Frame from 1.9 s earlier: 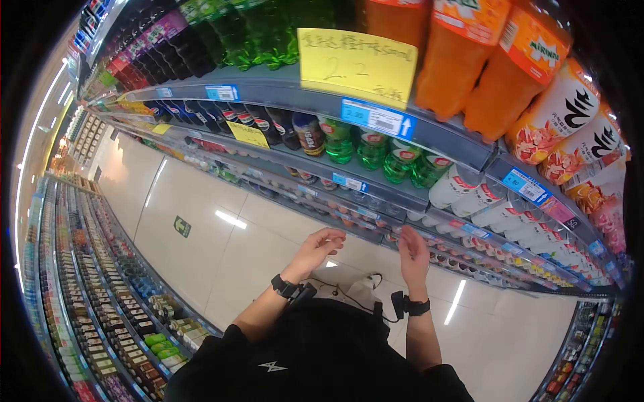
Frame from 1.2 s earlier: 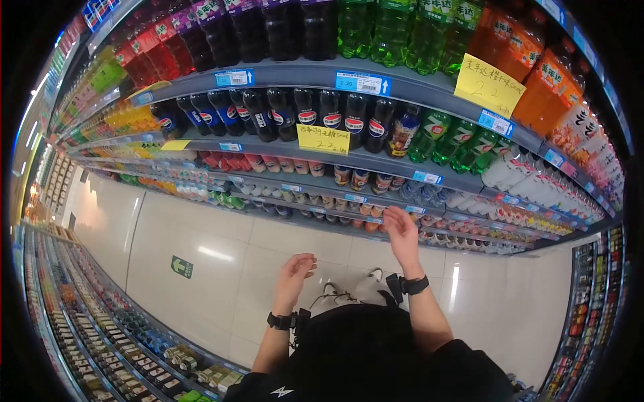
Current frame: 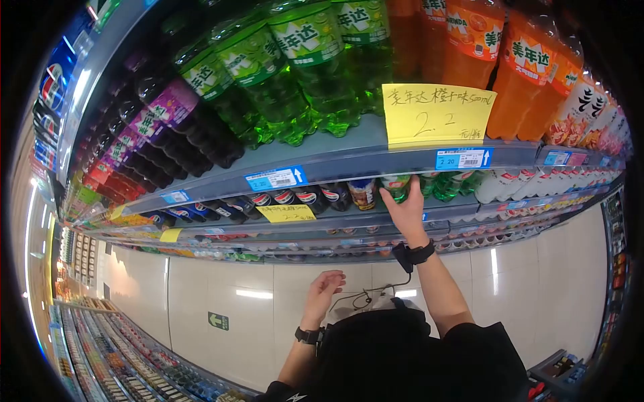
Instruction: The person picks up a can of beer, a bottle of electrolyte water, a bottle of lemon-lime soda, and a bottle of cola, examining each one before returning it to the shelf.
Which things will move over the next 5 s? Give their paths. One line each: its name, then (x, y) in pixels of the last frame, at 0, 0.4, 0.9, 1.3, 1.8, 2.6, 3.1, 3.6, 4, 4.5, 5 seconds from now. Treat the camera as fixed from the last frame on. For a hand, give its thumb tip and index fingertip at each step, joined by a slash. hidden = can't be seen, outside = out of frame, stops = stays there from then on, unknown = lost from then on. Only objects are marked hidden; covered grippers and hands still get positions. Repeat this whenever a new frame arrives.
green 7UP bottle with yellow cap: (396, 186) (403, 196) (398, 192) (398, 200) (399, 289) (376, 293) (379, 293) (382, 293) (369, 300) (343, 295) (328, 277)
left hand: (338, 279)/(341, 273) (331, 273)/(335, 267) (301, 276)/(307, 273) (305, 274)/(311, 271) (345, 314)/(352, 273) (339, 308)/(350, 297) (344, 306)/(353, 305) (348, 310)/(357, 296) (356, 326)/(360, 284) (356, 321)/(352, 290) (329, 284)/(325, 262)
right hand: (383, 191)/(407, 169) (383, 206)/(410, 186) (379, 202)/(404, 186) (379, 210)/(407, 195) (374, 307)/(405, 276) (432, 265)/(403, 256) (438, 266)/(407, 258) (434, 275)/(409, 263) (384, 307)/(378, 280) (340, 322)/(347, 274) (349, 313)/(360, 279)

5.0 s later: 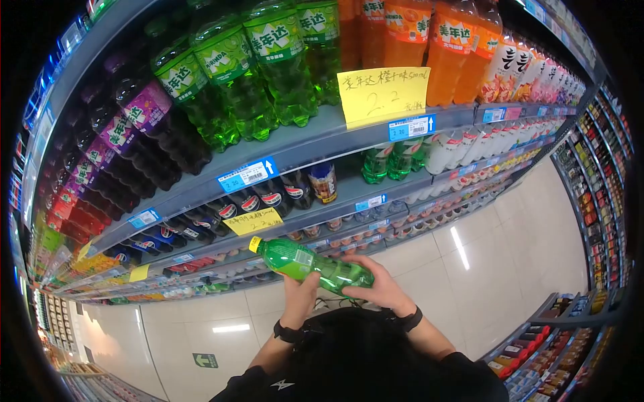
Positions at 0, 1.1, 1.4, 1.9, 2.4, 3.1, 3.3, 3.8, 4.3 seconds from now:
green 7UP bottle with yellow cap: (312, 266) (318, 270) (330, 247) (331, 248) (320, 246) (351, 245) (361, 242) (388, 239) (403, 246)
left hand: (315, 273)/(305, 254) (265, 256)/(281, 240) (336, 292)/(330, 254) (335, 266)/(337, 248) (330, 265)/(319, 246) (338, 268)/(336, 254) (340, 270)/(342, 257) (334, 269)/(338, 261) (336, 271)/(339, 263)
right hand: (344, 292)/(344, 258) (363, 269)/(340, 273) (372, 257)/(340, 267) (369, 261)/(336, 271) (343, 277)/(348, 242) (342, 275)/(355, 243) (354, 270)/(360, 242) (405, 260)/(371, 243) (425, 274)/(378, 241)

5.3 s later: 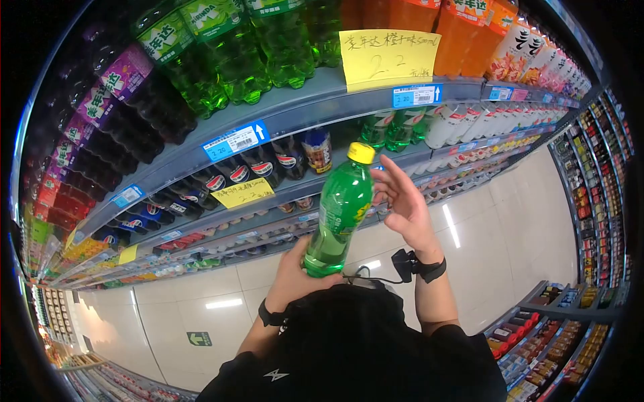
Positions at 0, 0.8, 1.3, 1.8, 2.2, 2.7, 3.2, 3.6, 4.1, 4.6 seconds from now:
green 7UP bottle with yellow cap: (339, 213) (345, 229) (338, 235) (335, 236) (336, 238) (339, 239) (344, 232) (343, 220) (344, 222) (341, 228)
left hand: (341, 277)/(324, 241) (311, 269)/(276, 223) (296, 269)/(265, 215) (294, 270)/(262, 215) (294, 271)/(263, 216) (296, 271)/(266, 217) (301, 264)/(278, 218) (287, 240)/(300, 226) (293, 250)/(296, 233) (307, 272)/(267, 226)
right hand: (385, 220)/(386, 157) (405, 235)/(397, 187) (393, 252)/(397, 207) (390, 252)/(395, 208) (393, 254)/(396, 209) (394, 256)/(398, 212) (398, 244)/(401, 204) (373, 233)/(392, 192) (371, 233)/(398, 179) (383, 242)/(394, 184)

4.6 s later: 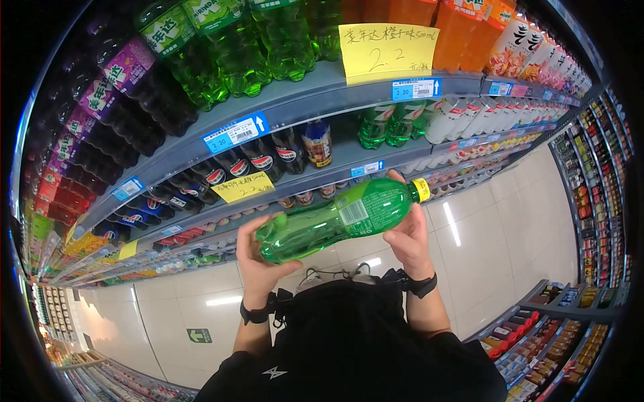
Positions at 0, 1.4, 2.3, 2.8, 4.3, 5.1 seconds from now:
green 7UP bottle with yellow cap: (340, 219) (357, 220) (360, 227) (366, 227) (354, 137) (350, 133)
left hand: (306, 264)/(266, 217) (317, 271)/(291, 232) (331, 288)/(288, 251) (318, 272)/(298, 245) (312, 256)/(308, 235) (320, 262)/(320, 244)
right hand: (382, 233)/(393, 176) (401, 240)/(403, 169) (410, 224)/(401, 166) (408, 233)/(406, 171) (347, 141)/(369, 111) (342, 135)/(368, 104)

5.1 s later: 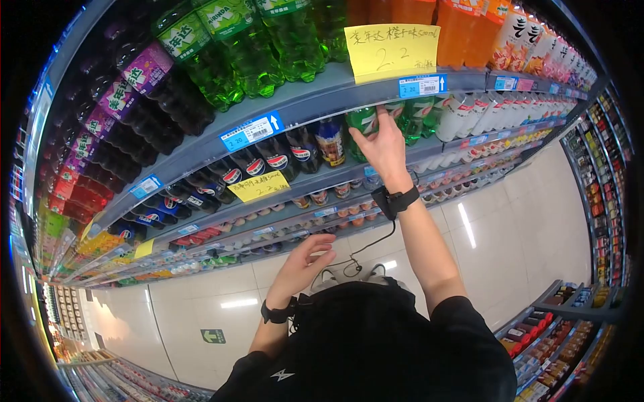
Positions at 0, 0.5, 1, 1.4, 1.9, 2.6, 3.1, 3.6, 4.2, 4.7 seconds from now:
left hand: (334, 256)/(334, 239) (332, 261)/(333, 244) (341, 262)/(341, 245) (337, 254)/(334, 240) (298, 247)/(300, 235) (245, 271)/(255, 260) (258, 338)/(266, 324) (221, 344)/(224, 330) (158, 291)/(158, 280) (132, 269)/(134, 265)
right hand: (354, 133)/(378, 102) (361, 149)/(380, 131) (354, 150)/(375, 133) (364, 189)/(375, 171) (342, 227)/(345, 219) (296, 272)/(303, 265) (296, 335)/(302, 327) (277, 334)/(282, 325) (204, 299)/(209, 291) (126, 250)/(131, 235)

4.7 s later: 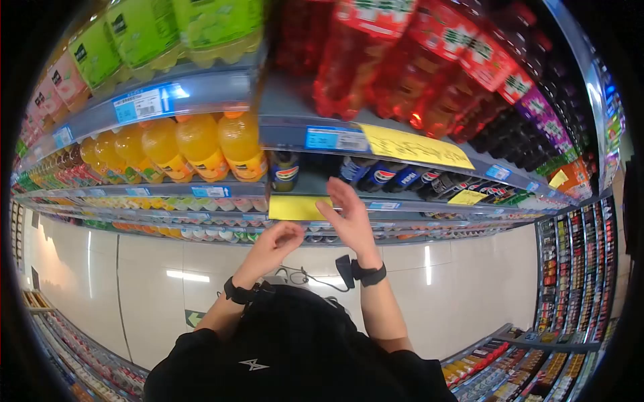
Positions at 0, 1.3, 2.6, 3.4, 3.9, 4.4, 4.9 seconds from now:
Pepsi bottle with blue label and cap: (285, 170) (314, 191) (355, 261) (340, 261) (324, 259) stops
left hand: (300, 240)/(301, 233) (280, 247)/(283, 240) (291, 251)/(321, 263) (310, 294)/(322, 261) (287, 269)/(315, 269) (284, 251)/(316, 271) (287, 254)/(317, 274)
right hand: (320, 204)/(330, 182) (290, 198)/(310, 173) (355, 281)/(358, 249) (331, 283)/(350, 262) (335, 288)/(348, 270) (335, 282)/(357, 261) (330, 284)/(353, 263)

